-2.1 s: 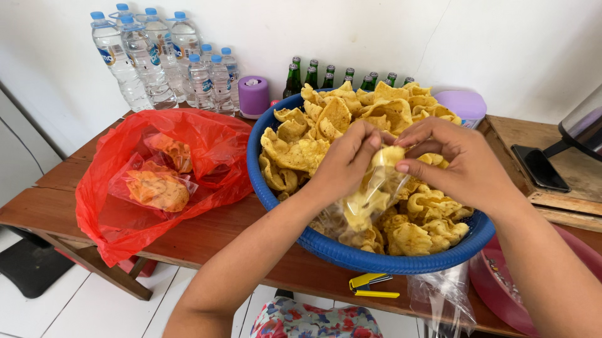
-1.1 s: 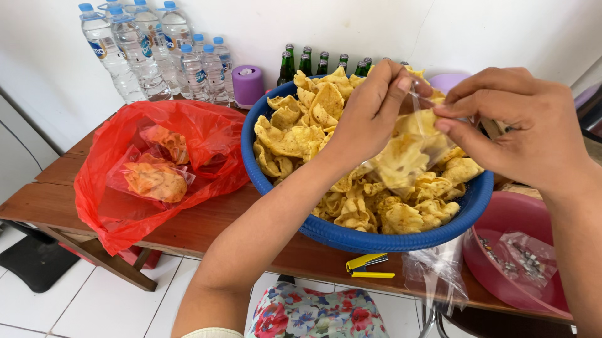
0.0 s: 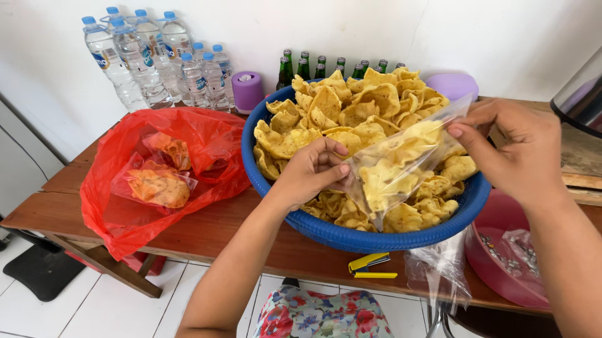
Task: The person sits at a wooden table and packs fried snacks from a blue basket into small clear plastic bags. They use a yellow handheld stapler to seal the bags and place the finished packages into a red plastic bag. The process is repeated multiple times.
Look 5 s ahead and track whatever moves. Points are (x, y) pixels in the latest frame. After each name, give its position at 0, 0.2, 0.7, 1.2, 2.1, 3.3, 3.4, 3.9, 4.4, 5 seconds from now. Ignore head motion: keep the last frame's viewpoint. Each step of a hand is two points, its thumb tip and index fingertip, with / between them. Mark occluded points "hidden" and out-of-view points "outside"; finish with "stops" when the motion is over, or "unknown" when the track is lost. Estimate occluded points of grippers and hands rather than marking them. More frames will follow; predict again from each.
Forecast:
small clear plastic bag of crackers: (400, 167) (388, 166) (378, 155) (382, 174) (381, 146) (350, 130) (339, 127) (295, 123) (306, 126) (280, 121)
left hand: (345, 166)/(345, 156) (338, 156)/(338, 145) (357, 206)/(364, 129) (374, 204)/(380, 140) (361, 190)/(358, 138) (335, 159)/(336, 126) (328, 147)/(331, 121) (264, 113)/(307, 107) (288, 122)/(310, 107) (246, 112)/(286, 103)
right hand: (458, 126)/(466, 125) (452, 145)/(451, 140) (412, 162)/(410, 122) (406, 145)/(413, 135) (485, 164)/(481, 146) (443, 163)/(433, 140) (418, 176)/(418, 168) (378, 160)/(386, 143) (401, 121)/(398, 110) (337, 153)/(330, 128)

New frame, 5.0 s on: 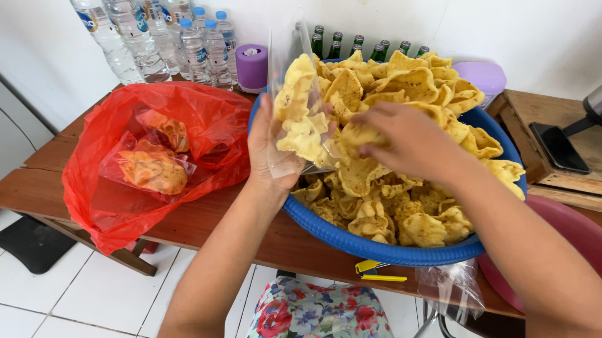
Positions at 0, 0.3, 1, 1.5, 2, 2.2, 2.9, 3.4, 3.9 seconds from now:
small clear plastic bag of crackers: (299, 108) (283, 104) (251, 82) (256, 81) (256, 81) (259, 81) (320, 107) (359, 106) (354, 105)
round speckled yellow cracker: hidden hidden hidden hidden hidden (350, 103) (403, 49) outside (428, 47)
long curved yellow cracker: hidden (373, 167) (376, 174) (398, 218) stops
left hand: (261, 95)/(307, 86) (264, 103)/(287, 84) (250, 89)/(256, 70) (265, 97)/(246, 68) (267, 100)/(249, 78) (267, 99)/(255, 77) (337, 133)/(311, 86) (353, 143)/(324, 86) (336, 136)/(309, 86)
right hand: (362, 149)/(356, 118) (392, 119)/(387, 100) (357, 160)/(355, 128) (368, 128)/(377, 122) (352, 117)/(335, 101) (368, 99)/(344, 77) (412, 42)/(407, 16) outside (462, 15)/(469, 5)

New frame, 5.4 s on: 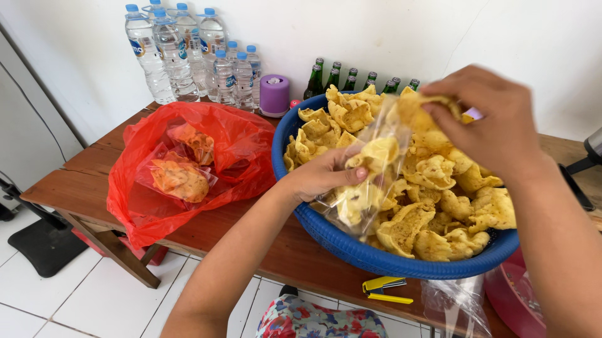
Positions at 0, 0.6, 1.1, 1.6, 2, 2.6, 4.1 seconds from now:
small clear plastic bag of crackers: (372, 174) (394, 155) (370, 164) (314, 284) (299, 310) (240, 333) (242, 321)
round speckled yellow cracker: (428, 109) (477, 128) (536, 124) (413, 262) (366, 317) outside outside
left hand: (366, 174)/(383, 160) (375, 174)/(367, 128) (359, 165)/(383, 141) (292, 276)/(345, 270) (286, 301)/(334, 299) outside/(247, 301) outside/(264, 309)
right hand: (425, 104)/(424, 87) (487, 110)/(480, 97) (544, 106)/(544, 92) (414, 251)/(395, 245) (369, 311)/(356, 298) (314, 332)/(313, 319) outside

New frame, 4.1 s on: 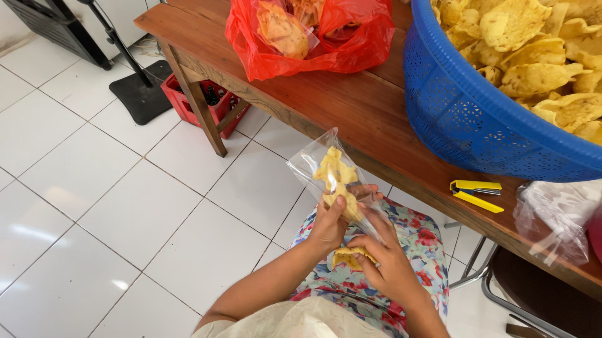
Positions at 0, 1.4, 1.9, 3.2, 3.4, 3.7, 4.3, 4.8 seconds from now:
small clear plastic bag of crackers: (337, 183) (368, 190) (374, 192) (376, 203) (381, 206) (382, 208) (382, 208) (383, 252)
round speckled yellow cracker: (352, 257) (423, 239) (411, 227) (394, 221) (399, 221) (402, 221) hidden hidden
left hand: (340, 198)/(358, 180) (372, 203)/(386, 185) (380, 205)/(389, 183) (363, 198)/(364, 171) (367, 200)/(376, 183) (370, 204)/(386, 190) (370, 210)/(388, 200) (376, 286)/(393, 218)
right hand: (355, 255)/(352, 247) (421, 236)/(432, 233) (403, 241)/(425, 221) (396, 252)/(410, 226) (400, 249)/(416, 224) (414, 245)/(418, 225) (415, 240)/(412, 223) (413, 228)/(406, 240)

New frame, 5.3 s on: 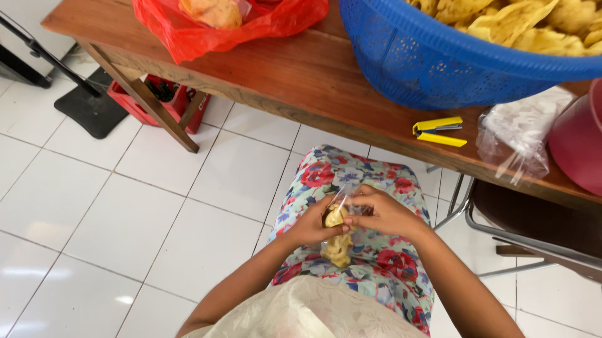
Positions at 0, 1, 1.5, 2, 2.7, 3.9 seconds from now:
small clear plastic bag of crackers: (337, 230) (343, 218) (349, 212) (346, 213) (316, 121) (320, 111)
left hand: (348, 230)/(349, 202) (347, 180)/(354, 188) (349, 200)/(347, 166) (353, 221)/(358, 186) (312, 124)/(312, 95) (316, 113)/(312, 96)
right hand: (347, 222)/(340, 202) (361, 199)/(359, 187) (371, 183)/(369, 183) (365, 190)/(363, 188) outside outside

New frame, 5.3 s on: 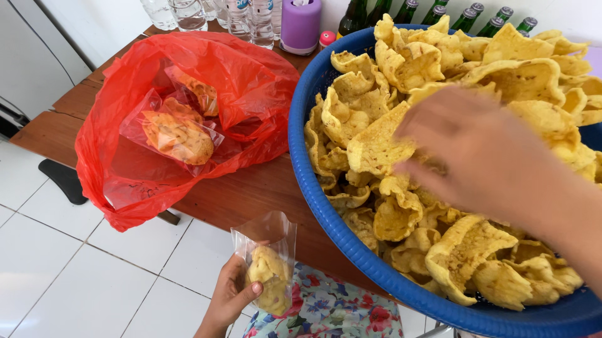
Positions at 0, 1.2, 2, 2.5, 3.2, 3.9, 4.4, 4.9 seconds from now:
small clear plastic bag of crackers: (268, 270) (262, 271) (259, 275) (260, 274) (263, 269) (265, 270) (266, 268) (277, 256)
small curled yellow cracker: hidden hidden (411, 234) (416, 258) (406, 187) (354, 179) stops
smooth oval yellow cracker: hidden hidden hidden hidden hidden hidden (401, 193) (429, 180)
left hand: (263, 283)/(263, 244) (257, 284)/(260, 246) (251, 289)/(255, 253) (252, 288)/(255, 250) (255, 282)/(259, 245) (258, 283)/(263, 246) (261, 279)/(261, 242) (258, 253)/(273, 233)
right hand: (396, 172)/(409, 140) (407, 227)/(390, 215) (424, 288)/(407, 270) (417, 244)/(382, 223) (435, 180)/(395, 170) (425, 233)/(417, 217) (435, 196)/(418, 176) (436, 189)/(419, 174)

